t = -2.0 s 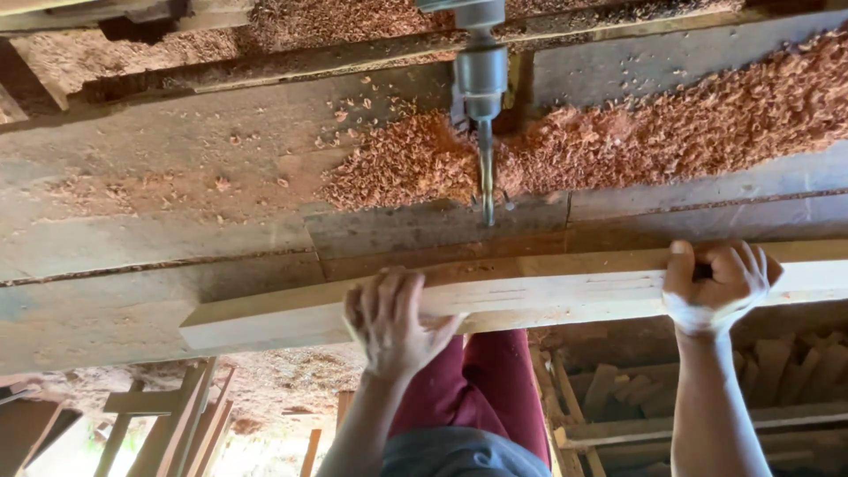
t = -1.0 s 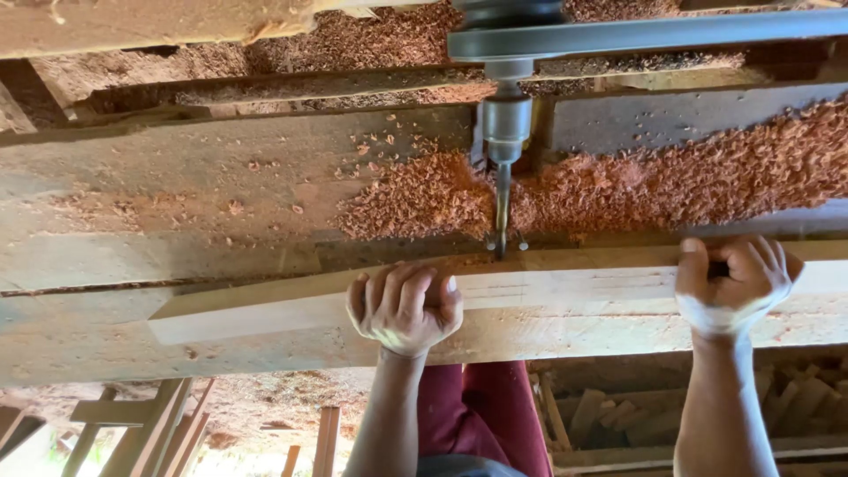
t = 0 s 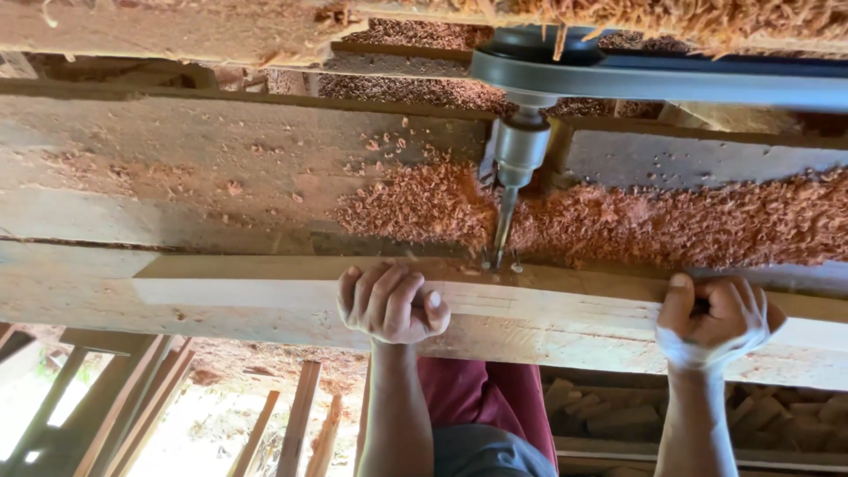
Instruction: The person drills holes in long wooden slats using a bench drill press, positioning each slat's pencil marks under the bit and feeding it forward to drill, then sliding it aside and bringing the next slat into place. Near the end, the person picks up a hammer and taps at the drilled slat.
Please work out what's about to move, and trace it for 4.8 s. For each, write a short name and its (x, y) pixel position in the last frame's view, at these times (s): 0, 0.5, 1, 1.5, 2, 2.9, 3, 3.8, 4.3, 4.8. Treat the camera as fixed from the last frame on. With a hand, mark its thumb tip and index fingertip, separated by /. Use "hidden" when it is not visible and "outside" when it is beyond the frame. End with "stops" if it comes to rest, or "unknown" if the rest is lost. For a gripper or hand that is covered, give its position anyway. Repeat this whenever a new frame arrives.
long pale wooden slat: (576, 303) (575, 305) (574, 305) (579, 300) (587, 288) (571, 299) (573, 296) (577, 295) (577, 280) (576, 290)
left hand: (427, 289)/(417, 275) (426, 288)/(416, 274) (428, 289)/(418, 271) (431, 285)/(418, 269) (432, 276)/(420, 260) (429, 288)/(407, 295) (429, 287)/(409, 290) (434, 269)/(412, 270) stops
right hand: (691, 280)/(690, 309) (698, 279)/(690, 306) (704, 275)/(696, 305) (707, 271)/(696, 305) (713, 262)/(706, 298) (687, 254)/(681, 286) (689, 259)/(687, 293) (697, 268)/(691, 299) (690, 255)/(692, 285) (699, 259)/(695, 292)

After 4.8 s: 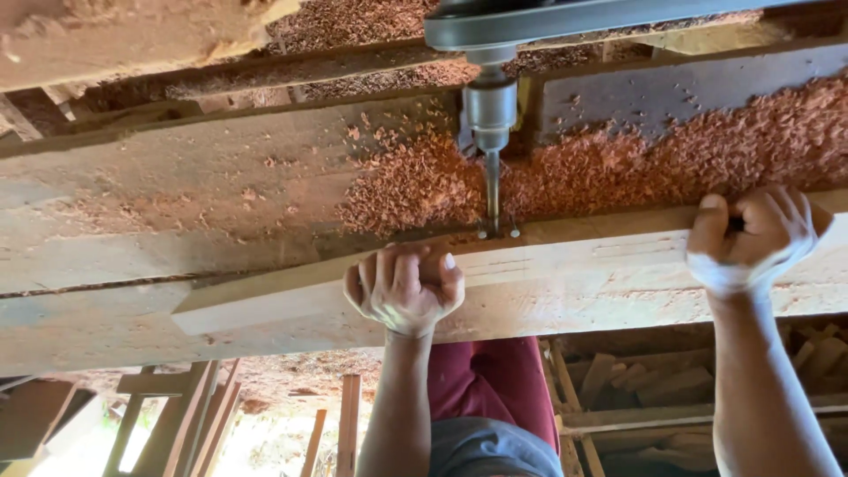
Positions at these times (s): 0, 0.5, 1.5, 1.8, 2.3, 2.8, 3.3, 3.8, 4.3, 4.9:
long pale wooden slat: (599, 248) (597, 243) (597, 240) (582, 281) (577, 297) (574, 271) stops
left hand: (443, 249)/(423, 258) (441, 239)/(418, 243) (441, 250)/(419, 257) (488, 297)/(466, 282) (445, 319)/(409, 293) (409, 273)/(391, 273) (406, 272)/(390, 272) (402, 272)/(390, 267) stops
right hand: (729, 196)/(731, 233) (731, 204)/(728, 240) (708, 182)/(710, 219) (684, 231)/(688, 269) (656, 261)/(665, 273) (673, 223)/(681, 252) (670, 217)/(678, 248) (679, 231)/(686, 259) stops

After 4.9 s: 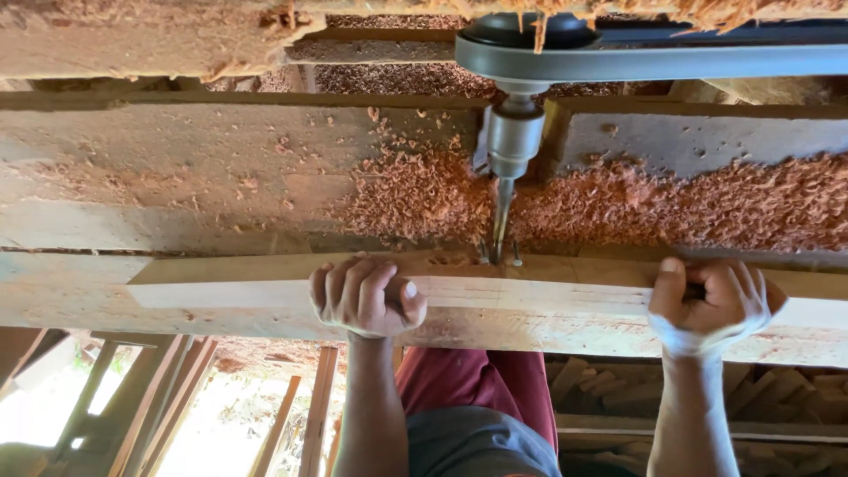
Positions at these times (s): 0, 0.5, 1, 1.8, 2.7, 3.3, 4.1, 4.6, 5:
long pale wooden slat: (572, 291) (568, 291) (570, 292) (572, 288) (566, 280) (564, 268) (573, 267) (567, 258) (568, 271)
left hand: (404, 281)/(390, 265) (404, 277)/(389, 261) (403, 277)/(390, 260) (403, 270)/(389, 250) (394, 275)/(379, 271) (396, 263)/(381, 268) (393, 237)/(376, 252) (394, 274)/(382, 288) (396, 269)/(383, 275)
right hand: (684, 262)/(683, 290) (682, 264)/(683, 294) (691, 264)/(686, 295) (696, 246)/(696, 284) (685, 225)/(680, 250) (694, 217)/(688, 260) (710, 215)/(702, 251) (695, 201)/(696, 239) (695, 213)/(692, 245)

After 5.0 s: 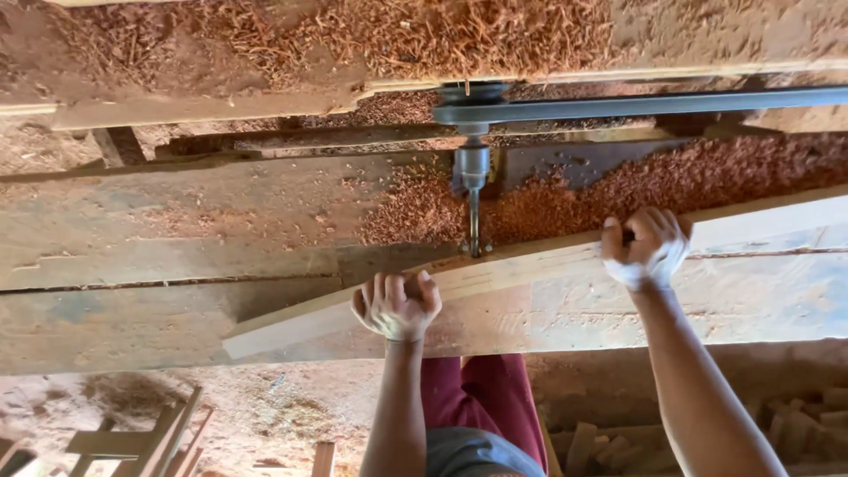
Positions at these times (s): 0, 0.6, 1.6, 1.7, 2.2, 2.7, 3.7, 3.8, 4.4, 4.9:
left hand: (418, 266)/(406, 278) (417, 253)/(405, 269) (414, 268)/(399, 277) (417, 268)/(402, 276) (418, 260)/(403, 269) (412, 247)/(397, 258) (408, 248)/(397, 265) (411, 248)/(396, 266) (405, 250)/(390, 269) (291, 280)/(281, 287)
right hand: (623, 216)/(629, 239) (640, 215)/(641, 240) (617, 223)/(625, 249) (615, 220)/(623, 245) (619, 221)/(627, 247) (625, 226)/(624, 249) (637, 228)/(638, 253) (634, 229)/(636, 254) (627, 234)/(631, 259) (594, 263)/(614, 255)

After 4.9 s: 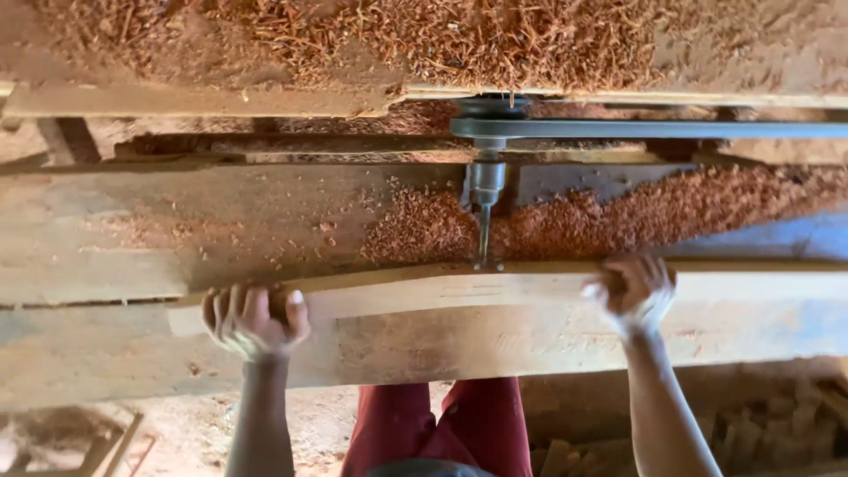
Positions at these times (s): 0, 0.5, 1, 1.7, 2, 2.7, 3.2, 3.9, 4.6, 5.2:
long pale wooden slat: (570, 284) (567, 284) (561, 288) (556, 282) (557, 278) (560, 282) (545, 311) (486, 353) (485, 358) (498, 323)
left hand: (288, 289)/(275, 296) (305, 292)/(285, 305) (299, 290)/(286, 300) (288, 296)/(274, 294) (275, 296)/(264, 296) (273, 297)/(261, 305) (473, 347)/(457, 304) (281, 373)/(220, 340) (362, 397)/(346, 368) (370, 331)/(358, 307)
right hand: (599, 280)/(615, 271) (586, 296)/(613, 263) (600, 300)/(626, 267) (615, 306)/(660, 269) (604, 304)/(654, 266) (578, 296)/(619, 262) (566, 327)/(603, 297) (493, 363)/(521, 337) (510, 363)/(544, 332) (516, 327)/(548, 299)

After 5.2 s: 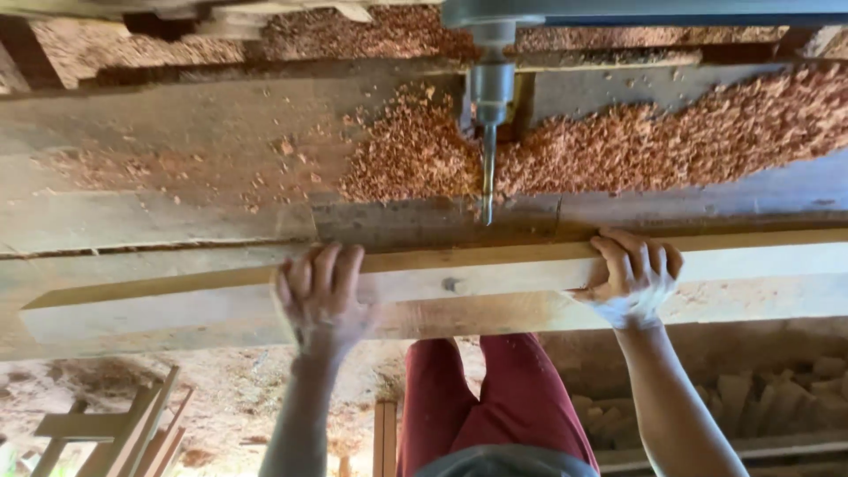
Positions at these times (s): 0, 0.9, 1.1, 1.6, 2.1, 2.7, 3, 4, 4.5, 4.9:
long pale wooden slat: (537, 272) (545, 244) (545, 244) (546, 237) (549, 238) (552, 237) (554, 239) (558, 222) (559, 214) (542, 255)
left hand: (381, 284)/(365, 255) (462, 253)/(413, 233) (464, 252)/(416, 235) (470, 238)/(420, 230) (471, 243)/(419, 233) (472, 235)/(420, 229) (470, 238)/(421, 232) (471, 222)/(418, 211) (470, 218)/(416, 212) (456, 255)/(411, 248)
right hand: (558, 277)/(598, 242) (570, 254)/(608, 219) (577, 257)/(612, 220) (571, 247)/(612, 216) (571, 251)/(615, 217) (575, 249)/(616, 219) (574, 247)/(618, 218) (574, 236)/(623, 196) (568, 229)/(626, 189) (545, 264)/(601, 227)

